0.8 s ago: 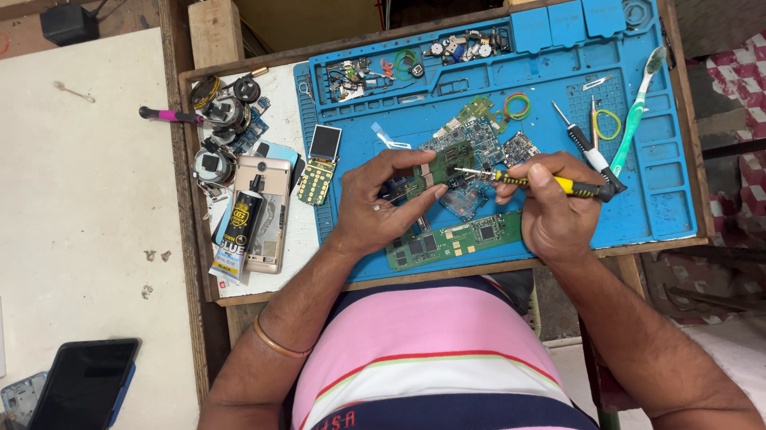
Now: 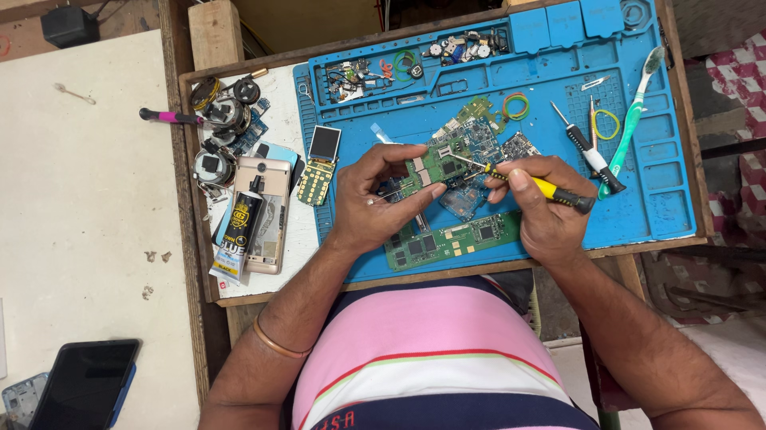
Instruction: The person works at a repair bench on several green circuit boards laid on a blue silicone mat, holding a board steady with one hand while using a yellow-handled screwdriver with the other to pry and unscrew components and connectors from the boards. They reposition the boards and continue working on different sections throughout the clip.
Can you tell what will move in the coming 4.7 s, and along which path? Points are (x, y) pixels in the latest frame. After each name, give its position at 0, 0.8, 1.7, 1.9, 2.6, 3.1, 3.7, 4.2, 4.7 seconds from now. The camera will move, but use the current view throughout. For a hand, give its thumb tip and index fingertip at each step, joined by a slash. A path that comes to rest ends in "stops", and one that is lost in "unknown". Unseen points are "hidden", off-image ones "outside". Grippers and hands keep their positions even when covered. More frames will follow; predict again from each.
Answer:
yellow-handled screwdriver: (535, 186) (535, 190) (503, 218) (492, 220) (514, 201) (519, 206) (522, 201) (523, 205) (542, 178)
left hand: (437, 192)/(424, 153) (442, 199)/(434, 161) (440, 197)/(432, 158) (440, 196)/(429, 158) (436, 189)/(422, 150) (430, 184)/(415, 141) (427, 182)/(412, 141) stops
right hand: (515, 176)/(504, 170) (519, 176)/(504, 176) (478, 205)/(479, 195) (468, 209)/(471, 198) (491, 194)/(495, 172) (499, 195)/(498, 178) (499, 190)/(499, 172) (502, 192)/(501, 173) (525, 174)/(513, 161)

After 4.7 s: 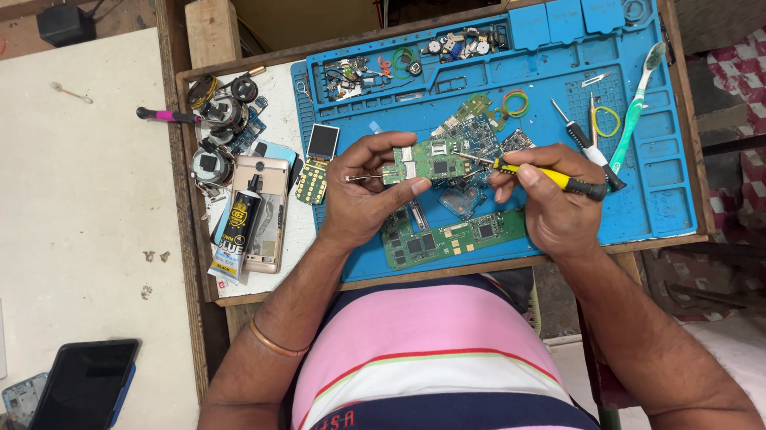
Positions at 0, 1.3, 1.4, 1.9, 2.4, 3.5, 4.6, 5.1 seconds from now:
small green circuit board with silver shields: (426, 162) (432, 164) (432, 165) (427, 160) (429, 160) (428, 157) (441, 176) (450, 172)
yellow-handled screwdriver: (542, 176) (533, 198) (530, 200) (531, 200) (529, 199) (525, 211) (548, 171) (519, 181)
left hand: (422, 184)/(412, 141) (431, 192)/(417, 153) (433, 193)/(419, 154) (429, 185)/(412, 149) (431, 187)/(416, 151) (430, 184)/(415, 146) (435, 198)/(434, 149) (433, 187)/(439, 140)
right hand: (525, 171)/(512, 159) (512, 181)/(511, 165) (508, 184)/(508, 167) (510, 182)/(509, 167) (507, 183)/(506, 167) (504, 192)/(499, 182) (514, 181)/(522, 154) (482, 195)/(490, 171)

